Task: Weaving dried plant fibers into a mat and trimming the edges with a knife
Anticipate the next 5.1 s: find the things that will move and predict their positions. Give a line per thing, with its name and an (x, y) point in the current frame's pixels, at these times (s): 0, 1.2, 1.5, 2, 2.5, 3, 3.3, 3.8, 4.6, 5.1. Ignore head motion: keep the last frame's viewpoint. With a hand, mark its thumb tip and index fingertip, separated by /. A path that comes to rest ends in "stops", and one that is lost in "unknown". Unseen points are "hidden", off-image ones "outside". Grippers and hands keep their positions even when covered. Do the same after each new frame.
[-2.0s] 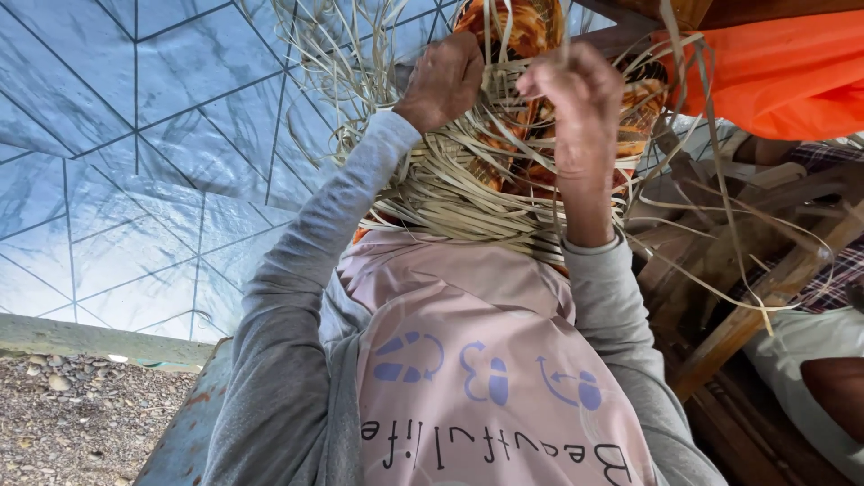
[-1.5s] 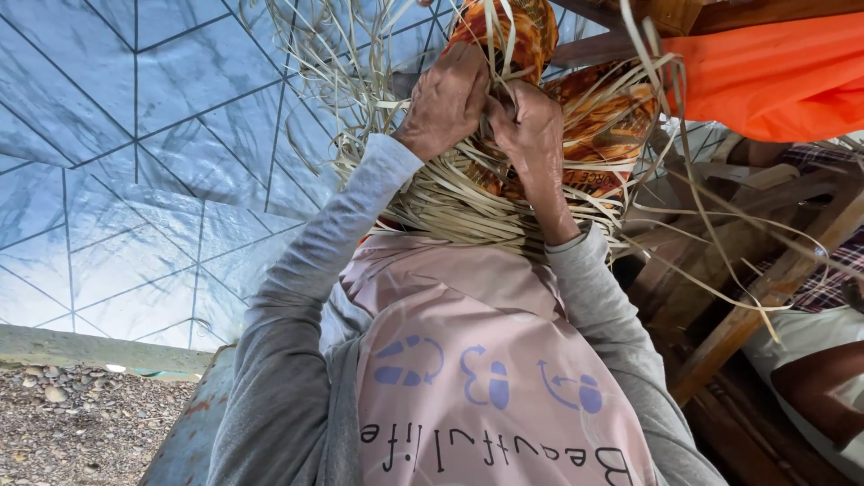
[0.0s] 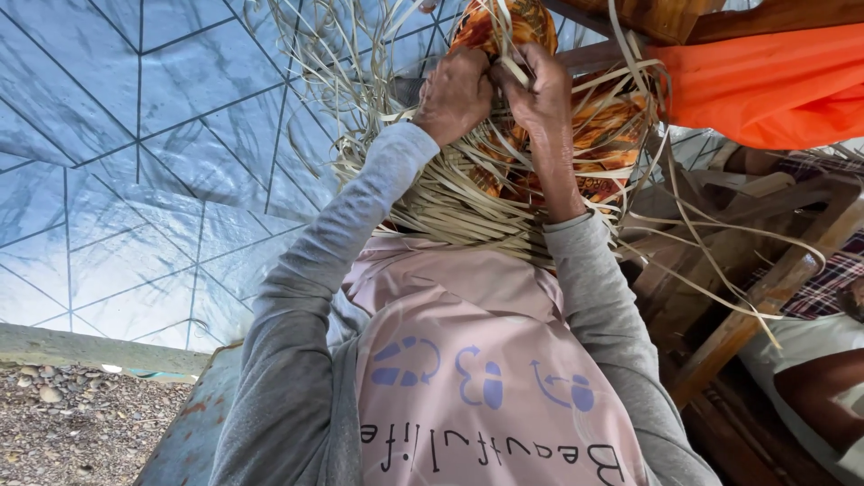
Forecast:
left hand: (474, 79)/(484, 83) (487, 66)/(487, 68) (489, 71)/(488, 70) (492, 82)/(490, 82) (487, 71)/(490, 80) (488, 79)/(492, 79) (496, 81)/(495, 88) (498, 84)/(501, 84) (506, 84)/(506, 80) (507, 76)/(505, 86)
right hand: (495, 71)/(504, 59) (498, 105)/(503, 109) (508, 107)/(505, 98) (530, 52)/(534, 48) (515, 76)/(519, 66) (506, 123)/(513, 110) (516, 117)/(519, 117) (521, 110)/(521, 96) (525, 69)/(524, 48) (532, 98)/(535, 73)

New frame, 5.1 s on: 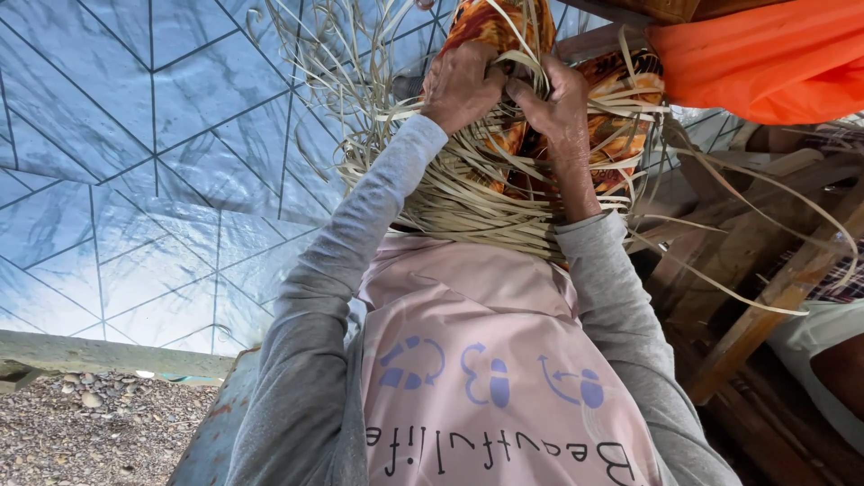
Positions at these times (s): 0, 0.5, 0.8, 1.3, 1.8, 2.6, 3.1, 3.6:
partly woven mat of dried plant fiber strips: (462, 170) (462, 170) (461, 170) (460, 170) (463, 172) (471, 172) (473, 166) (481, 174)
left hand: (489, 70)/(488, 80) (488, 90)/(492, 77) (495, 88)/(491, 83) (497, 87)/(493, 83) (502, 83)/(497, 76) (501, 89)/(497, 83) (475, 84)/(484, 80) (497, 82)/(510, 68)
right hand: (514, 90)/(515, 65) (521, 102)/(528, 99) (537, 94)/(542, 92) (538, 93)/(547, 85) (534, 66)/(541, 64) (692, 198)/(701, 176) unknown

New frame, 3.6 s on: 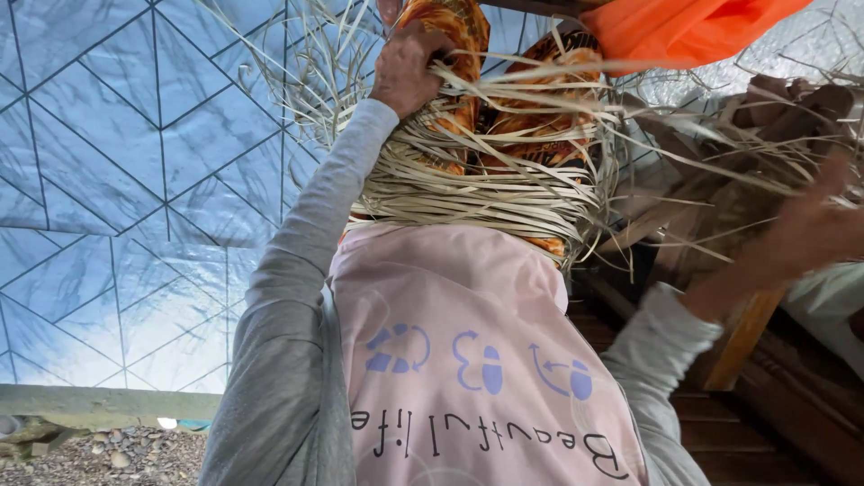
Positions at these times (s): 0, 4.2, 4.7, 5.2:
left hand: (440, 65)/(448, 48) (398, 10)/outside unknown
right hand: (829, 161)/(832, 156) (685, 83)/(678, 81) (683, 108)/(669, 96) (636, 82)/(634, 72)

